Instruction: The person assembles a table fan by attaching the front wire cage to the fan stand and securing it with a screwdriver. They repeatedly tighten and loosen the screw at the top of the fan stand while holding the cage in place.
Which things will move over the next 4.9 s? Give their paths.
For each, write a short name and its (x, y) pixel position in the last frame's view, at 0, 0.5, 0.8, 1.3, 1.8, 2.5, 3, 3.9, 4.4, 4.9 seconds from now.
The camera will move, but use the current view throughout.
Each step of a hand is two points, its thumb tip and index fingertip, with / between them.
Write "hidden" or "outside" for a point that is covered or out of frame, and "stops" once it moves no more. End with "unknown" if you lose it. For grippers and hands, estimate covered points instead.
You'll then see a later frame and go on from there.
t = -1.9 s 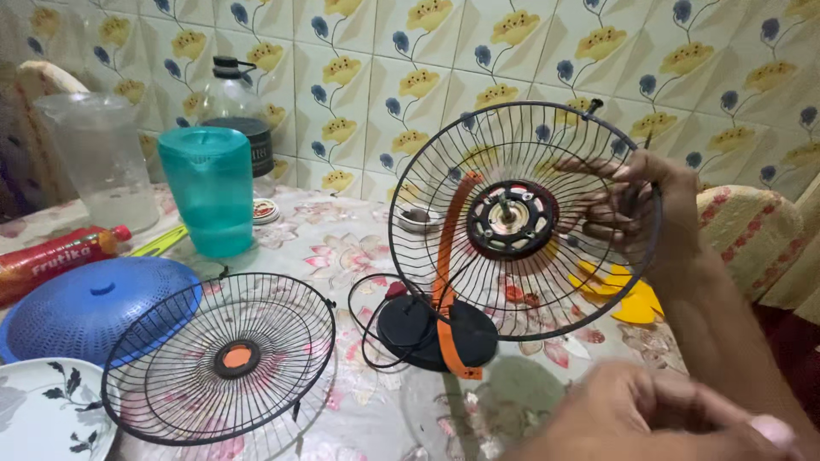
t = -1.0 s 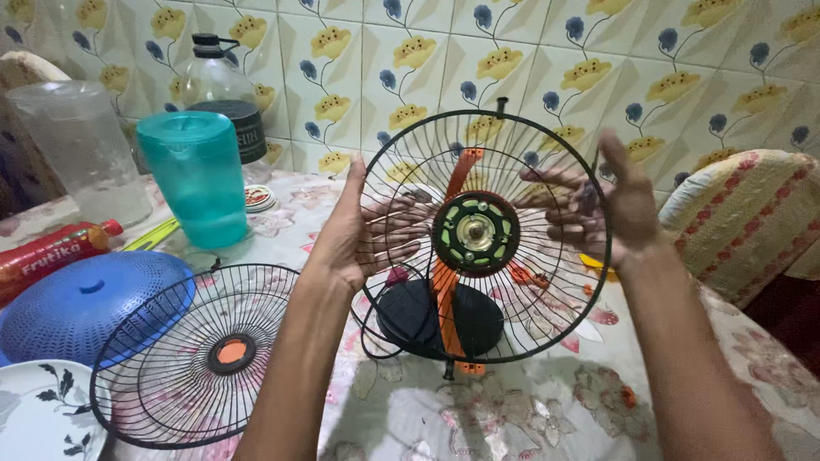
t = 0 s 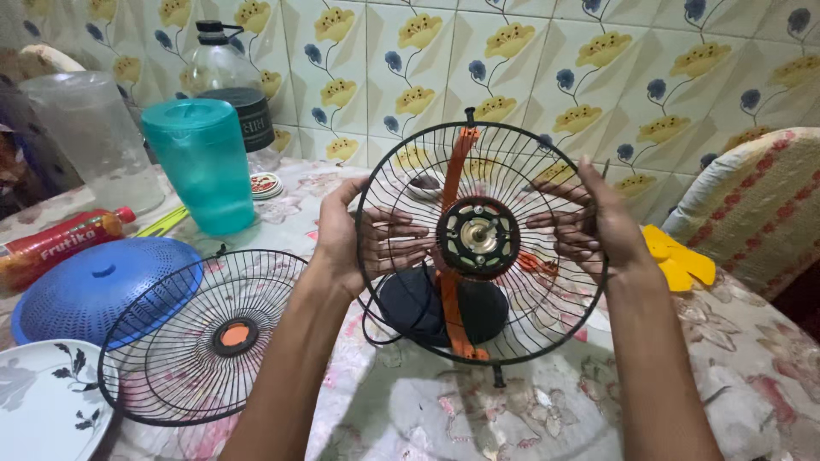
black wire fan cage with motor: (480, 241) (479, 231) (477, 219) (478, 223) (474, 236) (470, 233) (470, 233) (472, 235) (475, 233) (468, 231)
small dark-handled screwdriver: (593, 209) (595, 209) (600, 212) (595, 212) (588, 220) (586, 216) (585, 218) (586, 219) (678, 267) (507, 379)
left hand: (362, 175)/(410, 216) (367, 158)/(408, 203) (368, 153)/(406, 194) (387, 165)/(412, 199) (389, 177)/(407, 209) (479, 116)/(460, 110) (478, 122)/(474, 124) (472, 138)/(469, 130) (475, 139)/(472, 128) (469, 135)/(464, 129)
right hand: (587, 159)/(534, 190) (588, 158)/(539, 186) (604, 150)/(548, 176) (596, 157)/(542, 181) (582, 171)/(533, 192) (576, 171)/(534, 196) (579, 170)/(533, 196) (579, 172)/(530, 204) (613, 247)/(628, 286) (469, 368)/(459, 336)

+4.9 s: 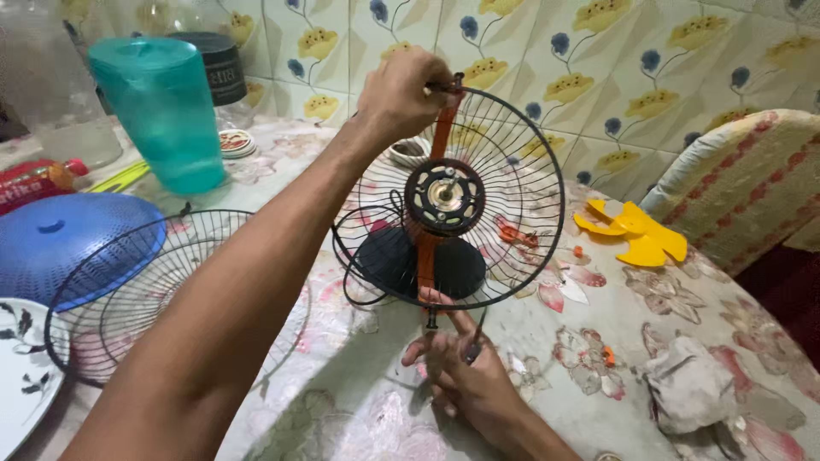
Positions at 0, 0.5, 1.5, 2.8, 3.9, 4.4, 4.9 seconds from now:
small dark-handled screwdriver: (475, 343) (476, 345) (491, 336) (499, 337) (497, 338) (503, 350) (525, 359)
right hand: (438, 331)/(430, 301) (426, 330)/(421, 327) (440, 336)/(424, 314) (437, 333)/(435, 310) (436, 335)/(436, 325) (437, 343)/(440, 330) (482, 372)/(472, 346)

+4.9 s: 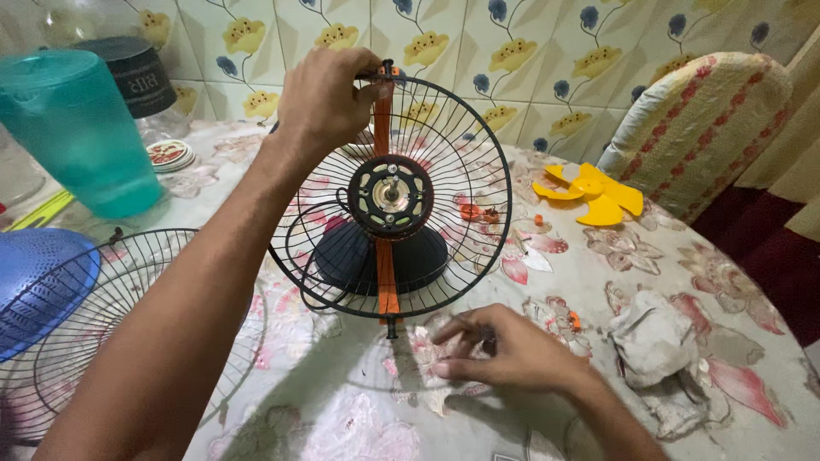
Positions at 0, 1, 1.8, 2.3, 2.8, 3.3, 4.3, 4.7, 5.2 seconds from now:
black wire fan cage with motor: (391, 197) (388, 182) (362, 125) (387, 181) (395, 181) (394, 188) (397, 185) (386, 188) (392, 190)
small dark-handled screwdriver: (489, 343) (467, 327) (512, 147) (506, 116) (505, 129) (504, 135) (473, 323) (451, 323) (447, 323)
left hand: (387, 86)/(378, 72) (363, 53)/(360, 27) (272, 213)/(298, 223) (273, 129)/(291, 144) (297, 134)/(311, 149) (391, 63)/(362, 44) (385, 52)/(374, 62) (380, 56)/(369, 63) (391, 55)/(382, 65)
right hand: (446, 363)/(437, 337) (402, 319)/(409, 299) (472, 129)/(471, 142) (469, 104)/(439, 118) (473, 113)/(446, 133) (473, 114)/(442, 131) (426, 309)/(421, 287) (405, 308)/(389, 313) (399, 315)/(379, 325)

